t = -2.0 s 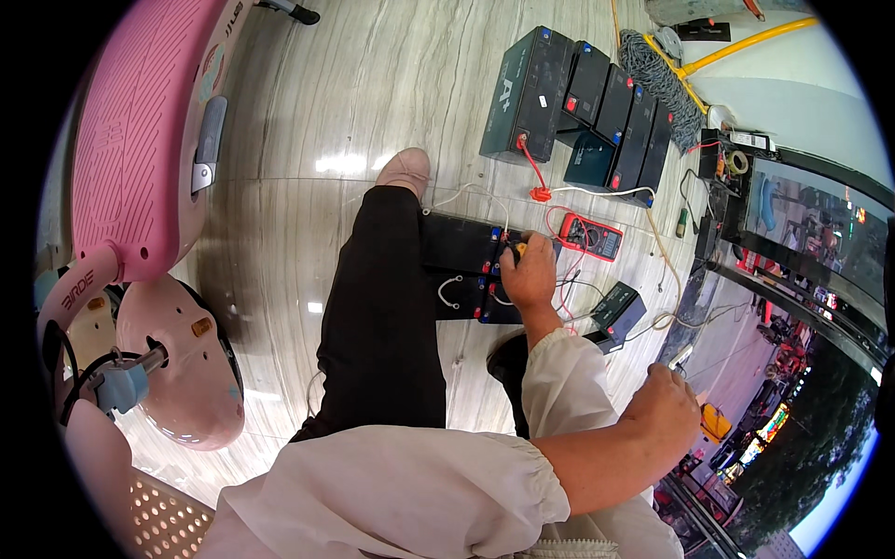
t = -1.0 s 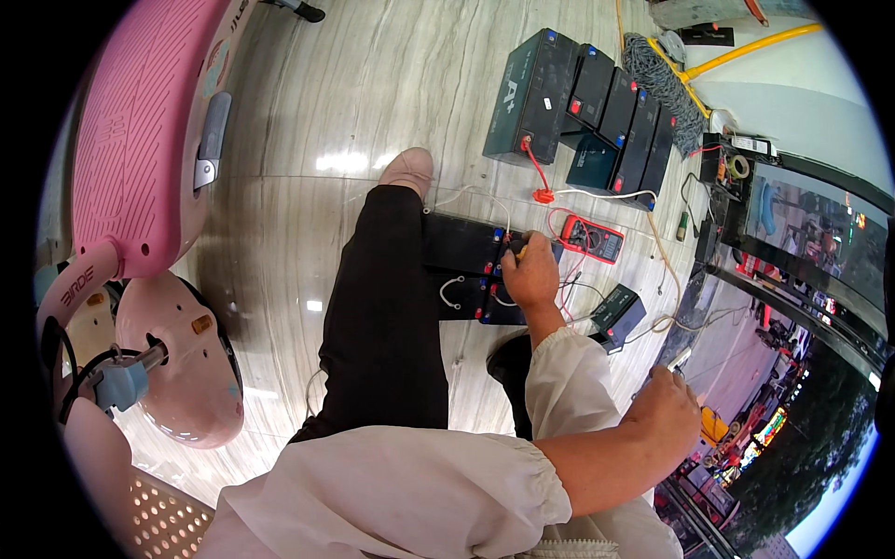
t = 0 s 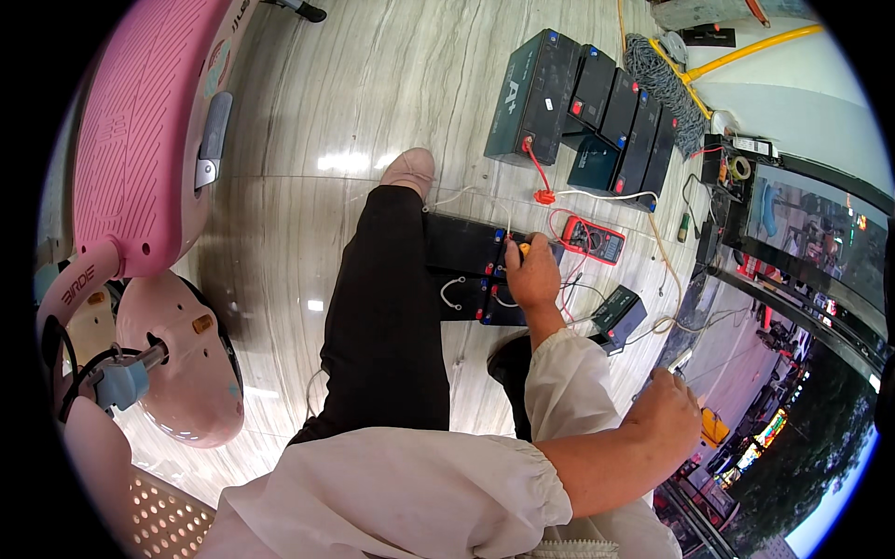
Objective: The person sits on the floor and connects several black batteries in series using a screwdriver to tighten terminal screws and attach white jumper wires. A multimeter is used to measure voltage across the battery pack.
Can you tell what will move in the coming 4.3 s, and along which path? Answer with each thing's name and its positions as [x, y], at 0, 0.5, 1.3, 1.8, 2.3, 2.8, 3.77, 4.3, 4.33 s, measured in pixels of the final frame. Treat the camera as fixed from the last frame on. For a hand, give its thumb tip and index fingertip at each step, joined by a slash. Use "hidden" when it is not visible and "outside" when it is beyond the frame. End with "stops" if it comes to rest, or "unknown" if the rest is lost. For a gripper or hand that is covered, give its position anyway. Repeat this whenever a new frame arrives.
yellow and black screwdriver: [523, 249] [520, 250] [505, 241] [514, 245] [521, 253] [531, 255] [544, 225] [589, 274] [601, 280]
long white jumper wire with ring terminals: [475, 189] [475, 189] [475, 189] [483, 193] [488, 201] [468, 188] [466, 91] [432, 90] [433, 89]
left hand: [668, 426]/[667, 411] [667, 426]/[666, 413] [540, 179]/[534, 156] [471, 195]/[476, 184] [487, 208]/[483, 209] [472, 192]/[468, 199] [463, 81]/[467, 91] [429, 78]/[434, 83] [428, 80]/[434, 85]
right hand: [511, 252]/[528, 242] [514, 250]/[529, 238] [503, 250]/[511, 241] [510, 259]/[521, 249] [520, 273]/[517, 257] [532, 266]/[538, 255] [537, 230]/[541, 226] [589, 274]/[584, 277] [596, 281]/[590, 283]

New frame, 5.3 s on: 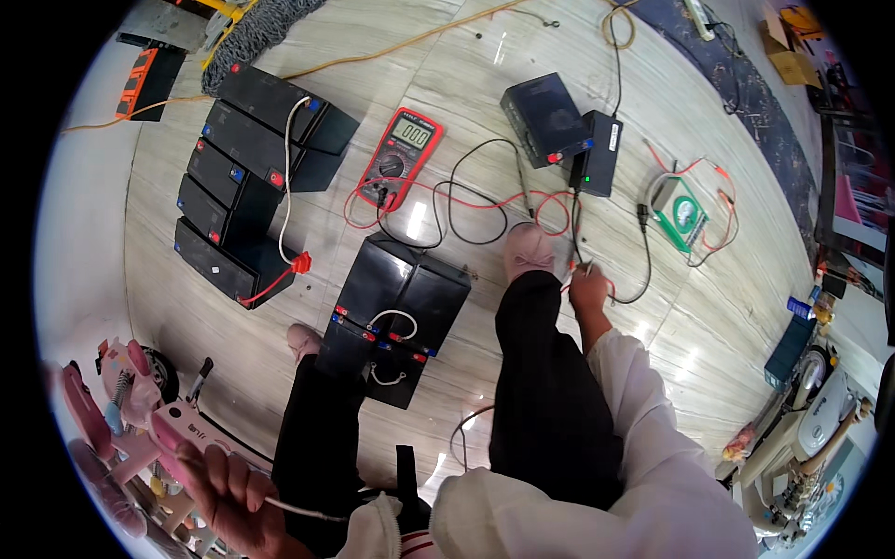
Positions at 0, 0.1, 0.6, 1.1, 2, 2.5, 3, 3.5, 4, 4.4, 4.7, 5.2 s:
yellow and black screwdriver: [586, 268] [589, 242] hidden hidden hidden hidden hidden hidden hidden hidden hidden hidden
long white jumper wire with ring terminals: [231, 482] [227, 475] [233, 445] [232, 445] [227, 446] [230, 444] [215, 413] [225, 419] [239, 408] [235, 414] [234, 415] [227, 419]
left hand: [178, 471]/[181, 444] [184, 453]/[192, 426] [188, 425]/[200, 398] [188, 422]/[201, 400] [191, 436]/[205, 414] [192, 431]/[207, 408] [199, 417]/[216, 410] [207, 417]/[224, 412] [216, 408]/[233, 404] [213, 413]/[232, 408] [217, 415]/[233, 409] [211, 420]/[225, 406]
right hand: [574, 267]/[578, 267] [575, 241]/[582, 240] [467, 275]/[457, 264] [473, 277]/[476, 269] [469, 261]/[477, 266] [422, 257]/[416, 255] [429, 258]/[425, 256] [490, 217]/[494, 211] [542, 159]/[560, 160] [497, 206]/[505, 205] [471, 262]/[474, 254] [467, 261]/[468, 254]

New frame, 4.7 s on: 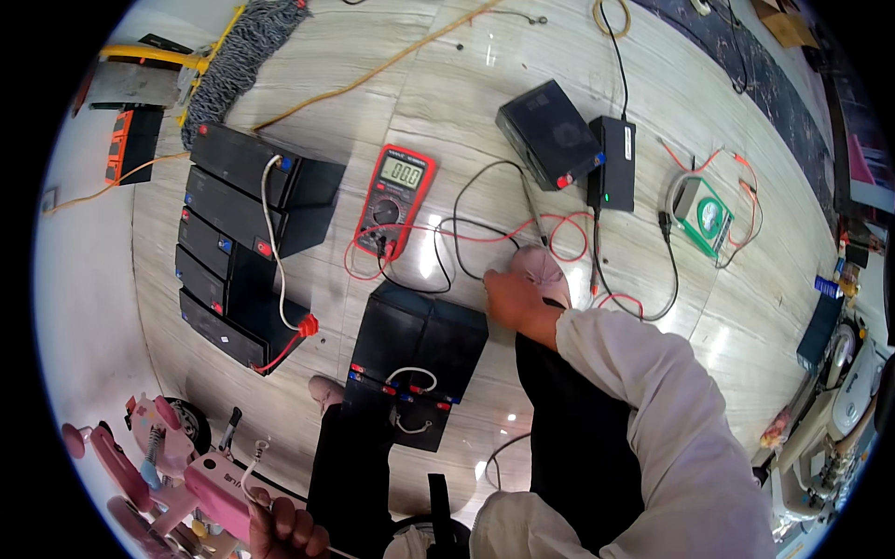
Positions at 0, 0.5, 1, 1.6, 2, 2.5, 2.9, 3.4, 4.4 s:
yellow and black screwdriver: hidden hidden [499, 282] [556, 395] [433, 521] [298, 349] [265, 366] [171, 293] [186, 291]
long white jumper wire with ring terminals: [263, 507] [261, 507] [218, 496] [234, 493] [235, 402] [223, 327] [220, 327] [243, 334] [230, 326]
left hand: [247, 502]/[262, 496] [243, 503]/[254, 491] [200, 491]/[207, 481] [212, 484]/[219, 475] [209, 389]/[214, 383] [209, 324]/[214, 319] [206, 321]/[214, 316] [226, 330]/[231, 326] [213, 322]/[222, 319]
right hand: [493, 295]/[494, 286] [488, 296]/[488, 288] [498, 291]/[493, 284] [514, 352]/[499, 337] [401, 478]/[399, 465] [281, 303]/[275, 292] [238, 307]/[235, 292] [179, 308]/[182, 300] [192, 301]/[189, 295]

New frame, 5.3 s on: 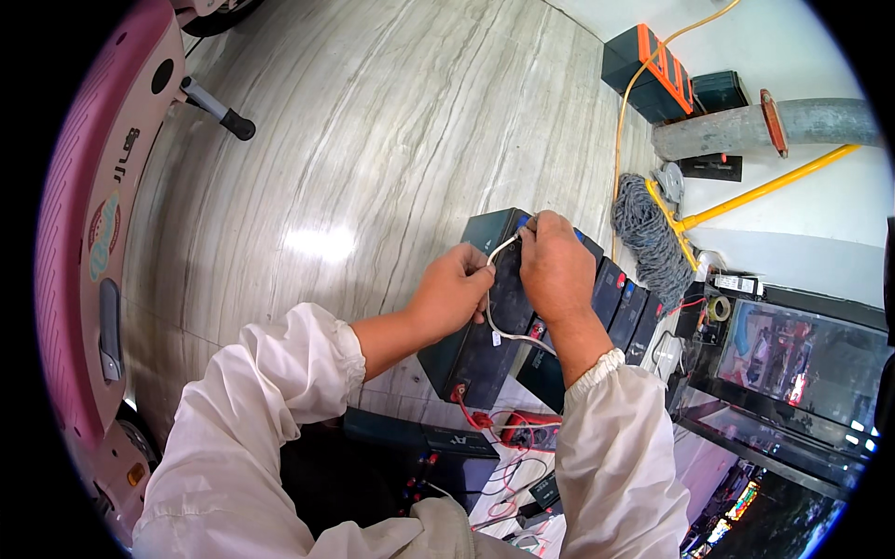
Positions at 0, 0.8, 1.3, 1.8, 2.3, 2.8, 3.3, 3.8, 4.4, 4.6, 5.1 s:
yellow and black screwdriver: hidden hidden [559, 248] [532, 507] hidden hidden hidden hidden [566, 352] stops
long white jumper wire with ring terminals: [489, 307] [490, 309] [483, 307] [494, 296] [489, 284] [481, 267] [476, 273] stops
left hand: [494, 268]/[487, 276] [499, 264]/[492, 272] [493, 268]/[486, 265] [526, 352]/[551, 347] [510, 351]/[522, 341] [514, 327]/[518, 322] [512, 326]/[518, 321] [516, 323]/[518, 317] stops
right hand: [526, 229]/[538, 231] [523, 220]/[539, 236] [543, 237]/[533, 263] [528, 475]/[516, 485] [525, 456]/[519, 458] [531, 322]/[541, 325] [533, 323]/[543, 330] [535, 321]/[546, 327] [550, 360]/[564, 334] [559, 352]/[568, 336] [558, 339]/[567, 338]

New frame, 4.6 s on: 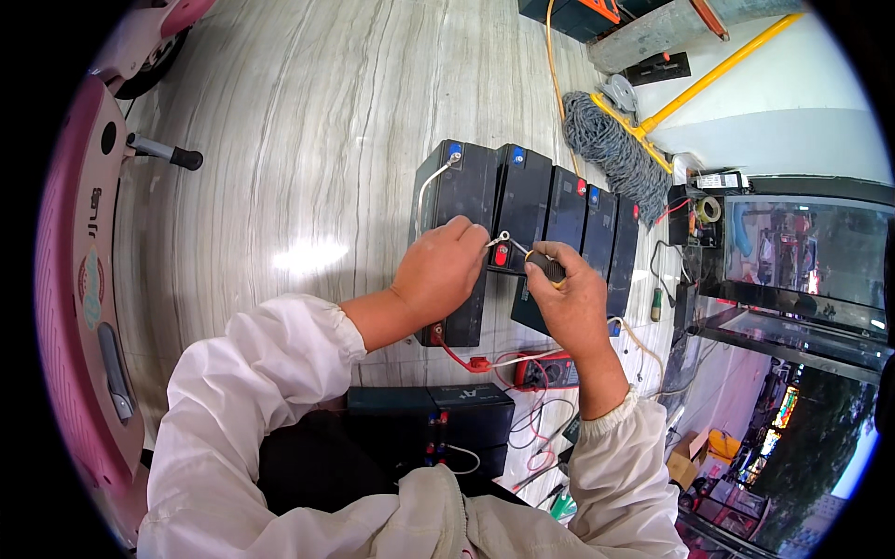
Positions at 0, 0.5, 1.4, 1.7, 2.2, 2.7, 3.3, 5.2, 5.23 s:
yellow and black screwdriver: [544, 264] [540, 262] [530, 251] [534, 248] [542, 248] [536, 255] [534, 257] [545, 251] [544, 251]
right hand: [531, 270]/[538, 251] [525, 255]/[536, 254] [517, 245]/[534, 233] [526, 247]/[537, 233] [529, 258]/[543, 237] [523, 258]/[540, 237] [526, 262]/[539, 241] [535, 255]/[546, 234] [535, 255]/[546, 235]

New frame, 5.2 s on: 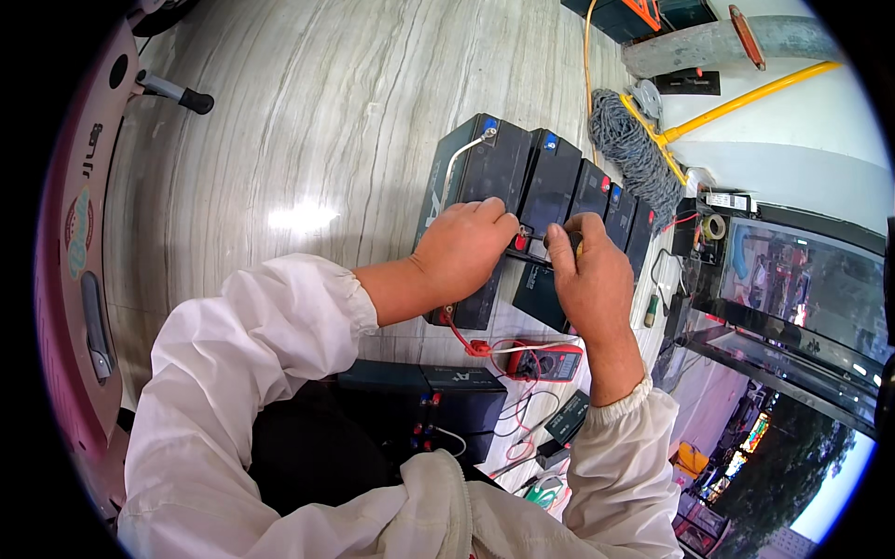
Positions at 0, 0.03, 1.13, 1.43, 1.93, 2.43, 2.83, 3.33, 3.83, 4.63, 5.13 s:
right hand: [558, 245]/[572, 225] [557, 245]/[571, 226] [556, 249]/[570, 227] [555, 250]/[570, 225] [556, 247]/[572, 230] [552, 251]/[566, 224] [555, 245]/[571, 214] [549, 232]/[572, 217] [559, 243]/[572, 224] [562, 249]/[577, 229] [576, 238]/[586, 233]

